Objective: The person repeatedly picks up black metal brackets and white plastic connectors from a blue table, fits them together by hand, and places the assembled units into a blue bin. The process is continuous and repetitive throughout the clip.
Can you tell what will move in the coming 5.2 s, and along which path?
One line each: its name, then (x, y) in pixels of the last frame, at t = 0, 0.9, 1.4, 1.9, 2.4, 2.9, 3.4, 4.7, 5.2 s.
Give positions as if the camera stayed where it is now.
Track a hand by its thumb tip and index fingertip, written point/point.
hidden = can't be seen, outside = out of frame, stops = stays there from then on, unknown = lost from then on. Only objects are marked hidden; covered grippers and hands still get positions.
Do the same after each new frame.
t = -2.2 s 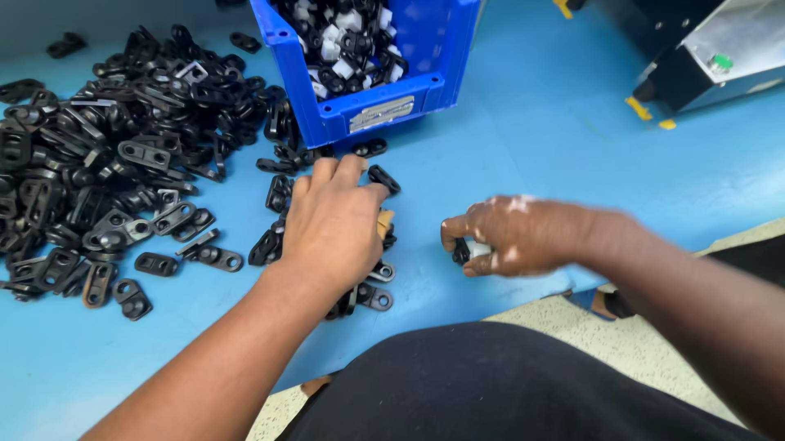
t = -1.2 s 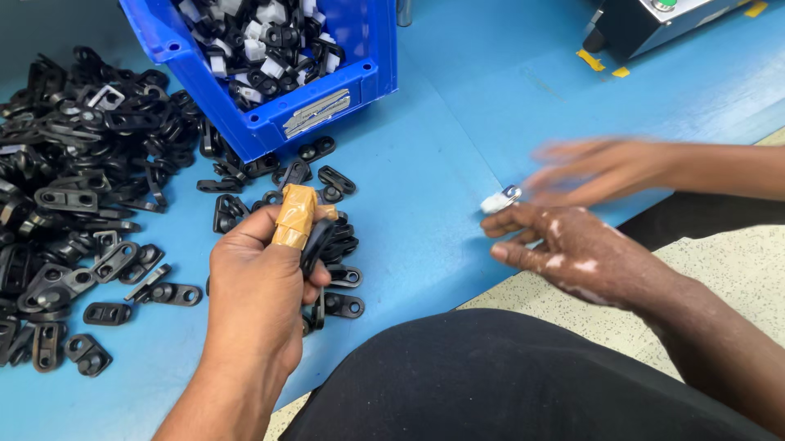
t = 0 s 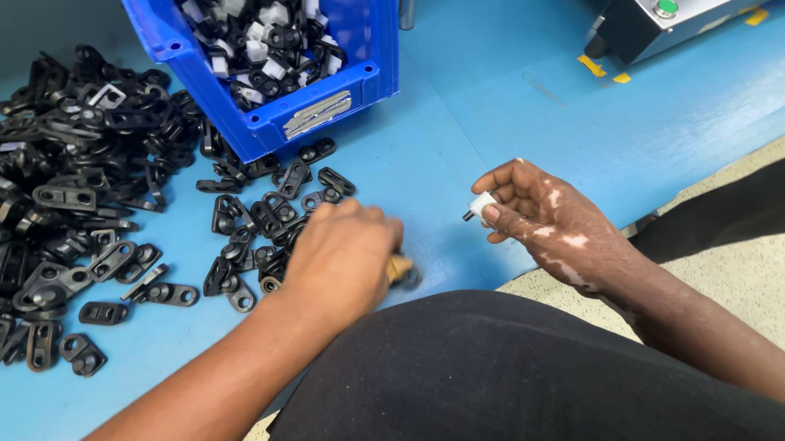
white plastic connector: (482, 207) (390, 125) (307, 73) (376, 102) (413, 64) (401, 86) (352, 131) hidden hidden
black oval bracket: (408, 277) (360, 157) (281, 142) (341, 164) (321, 107) (328, 77) (313, 85) hidden hidden
white plastic connector: hidden hidden hidden (375, 232) (375, 232) (375, 232) (375, 232) (375, 232) (400, 177)
left hand: (393, 256)/(394, 245) (321, 141)/(357, 123) (282, 147)/(243, 40) (300, 143)/(321, 67) (328, 21)/outside (299, 115)/(281, 20) (292, 119)/(260, 26) (304, 230)/(319, 207) (307, 187)/(308, 168)
right hand: (479, 211)/(480, 199) (418, 134)/(397, 88) (323, 100)/(348, 94) (393, 147)/(423, 64) (360, 105)/(385, 47) (371, 103)/(389, 57) (324, 163)/(368, 68) (404, 189)/(398, 155) (403, 194)/(392, 166)

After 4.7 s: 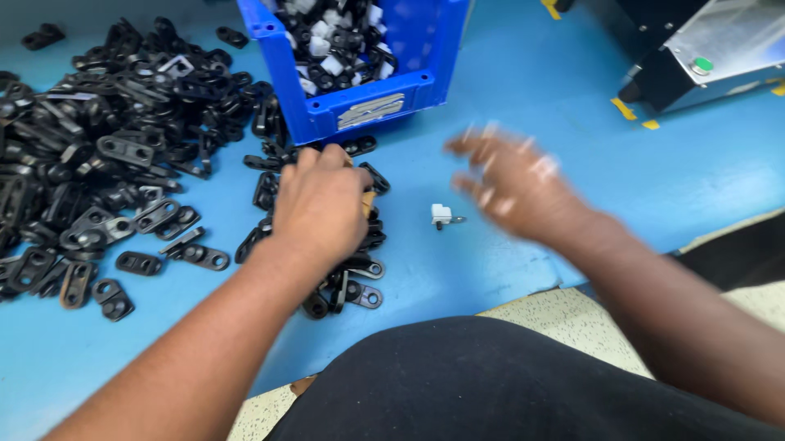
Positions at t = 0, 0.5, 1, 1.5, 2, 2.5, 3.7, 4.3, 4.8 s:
white plastic connector: (443, 214) (474, 163) (471, 95) (474, 78) (474, 9) (480, 28) outside (516, 46) (465, 122)
black oval bracket: hidden (399, 155) (444, 137) (418, 75) (465, 101) (445, 47) (478, 3) (449, 79) (432, 121)
left hand: (352, 209)/(368, 189) (375, 164)/(377, 146) (414, 102)/(437, 106) (406, 89)/(441, 94) (437, 54)/(423, 10) (392, 135)/(389, 55) (419, 27)/outside (442, 65)/outside (419, 116)/(418, 82)
right hand: (456, 182)/(452, 149) (470, 181)/(462, 154) (481, 128)/(472, 81) (483, 89)/(474, 55) (470, 45)/(449, 35) (463, 99)/(502, 13) outside (435, 77)/outside (436, 193)/(449, 118)

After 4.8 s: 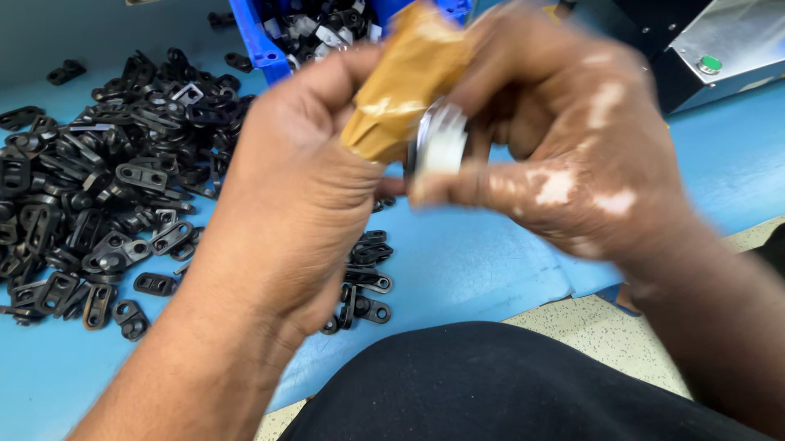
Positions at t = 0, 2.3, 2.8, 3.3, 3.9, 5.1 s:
white plastic connector: hidden (572, 165) (615, 194) (593, 157) (515, 94) (441, 78)
black oval bracket: hidden (321, 223) (593, 191) (596, 177) (479, 93) (424, 87)
left hand: (403, 135)/(402, 103) (311, 239)/(296, 191) (582, 205)/(574, 176) (579, 186)/(578, 168) (449, 93)/(474, 101) (404, 66)/(409, 60)
right hand: (420, 209)/(431, 136) (652, 216)/(656, 212) (638, 207)/(615, 181) (645, 171)/(616, 147) (539, 89)/(529, 55) (446, 83)/(457, 13)

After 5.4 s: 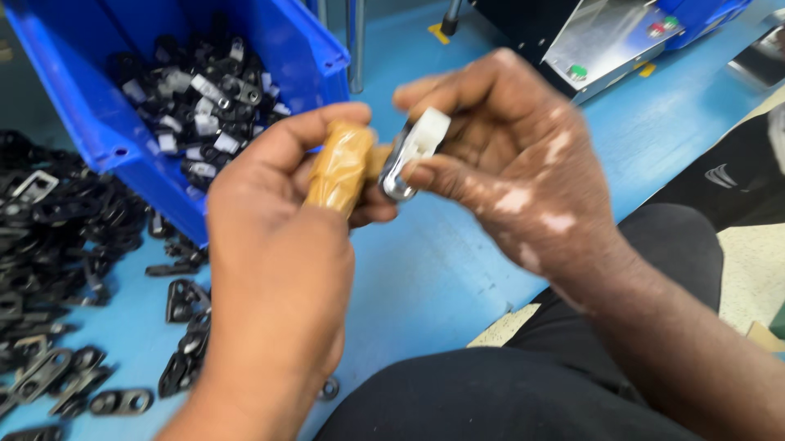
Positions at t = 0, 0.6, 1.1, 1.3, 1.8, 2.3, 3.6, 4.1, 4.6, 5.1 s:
white plastic connector: (426, 135) (418, 93) (359, 144) (358, 162) (374, 219) (417, 337) hidden hidden hidden hidden
black oval bracket: (399, 165) (348, 135) (322, 180) (314, 172) (361, 208) (409, 337) hidden hidden hidden hidden
black oval bracket: hidden hidden hidden hidden hidden hidden (391, 293) (427, 307) (412, 308) (377, 306)
white plastic connector: hidden hidden hidden hidden hidden hidden hidden hidden (377, 225) (351, 214)
left hand: (371, 140)/(371, 104) (297, 161)/(287, 128) (309, 141)/(274, 79) (283, 166)/(270, 90) (325, 229)/(315, 75) (270, 284)/(243, 252) (379, 285)/(398, 260) (409, 312)/(423, 283) (396, 311)/(412, 283) (355, 311)/(370, 278)
right hand: (419, 174)/(433, 119) (360, 137)/(378, 132) (331, 198)/(325, 141) (356, 230)/(366, 165) (318, 294)/(375, 196) (413, 355)/(392, 313) (453, 317)/(468, 318) (451, 305)/(471, 312) (461, 234)/(470, 217) (360, 216)/(344, 203)

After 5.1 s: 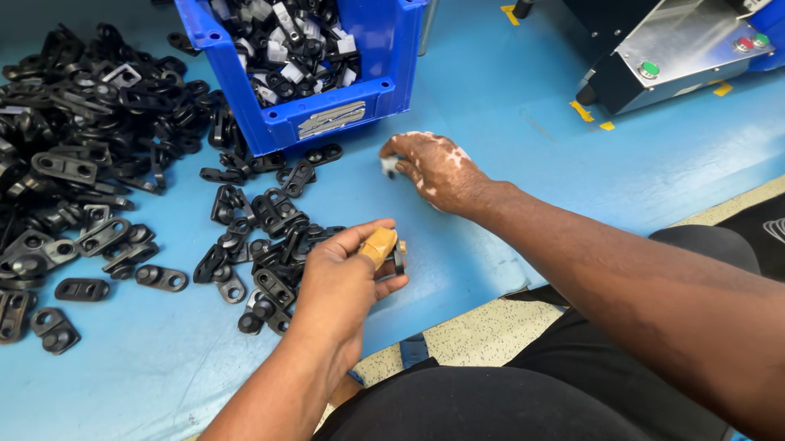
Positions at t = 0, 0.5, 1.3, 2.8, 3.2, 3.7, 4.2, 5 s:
black oval bracket: (399, 256) (390, 216) (415, 136) (392, 97) (374, 60) (373, 71) (372, 80) (418, 63)
white plastic connector: (390, 164) (402, 201) (425, 106) (445, 71) (438, 77) (418, 118) (385, 109) (408, 101)
left hand: (377, 255)/(397, 228) (361, 232)/(377, 200) (394, 159)/(393, 90) (384, 34)/outside (343, 44)/outside (350, 123)/(330, 83) (349, 92)/(341, 17) (390, 17)/outside
right hand: (397, 170)/(384, 154) (410, 215)/(403, 192) (430, 132)/(432, 95) (412, 103)/(422, 59) (407, 97)/(431, 74) (364, 115)/(406, 87) (373, 132)/(409, 73) (381, 164)/(444, 95)

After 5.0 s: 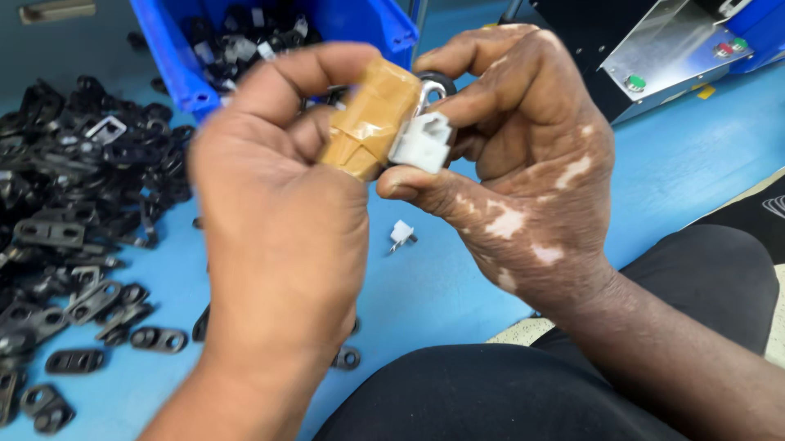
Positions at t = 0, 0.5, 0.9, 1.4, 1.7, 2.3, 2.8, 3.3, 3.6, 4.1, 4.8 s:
black oval bracket: (426, 103) (412, 57) (449, 35) (362, 121) hidden hidden hidden hidden hidden hidden hidden
white plastic connector: (422, 142) (429, 98) (457, 85) (387, 114) hidden hidden hidden hidden hidden hidden hidden
white plastic connector: (401, 234) (401, 234) (401, 234) (401, 234) (401, 234) (485, 216) (538, 124) hidden (482, 16) (480, 22) hidden
black oval bracket: hidden hidden hidden hidden hidden hidden (433, 173) (422, 123) (459, 128) (451, 102) (489, 81)
left hand: (401, 66)/(384, 19) (336, 69)/outside (416, 79)/(387, 2) (277, 220)/(295, 142) (340, 252)/(353, 236) (311, 243)/(336, 220) (405, 157)/(420, 149) (407, 116)/(437, 127) (444, 122)/(432, 79) (421, 111)/(413, 75) (438, 92)/(442, 73)
right hand: (393, 196)/(450, 129) (405, 146)/(462, 69) (418, 139)/(486, 41) (425, 174)/(432, 125) (402, 214)/(393, 185) (453, 232)/(455, 211) (472, 180)/(462, 144) (472, 131)/(461, 94) (470, 100)/(457, 47) (453, 110)/(472, 39) (512, 91)/(536, 51)

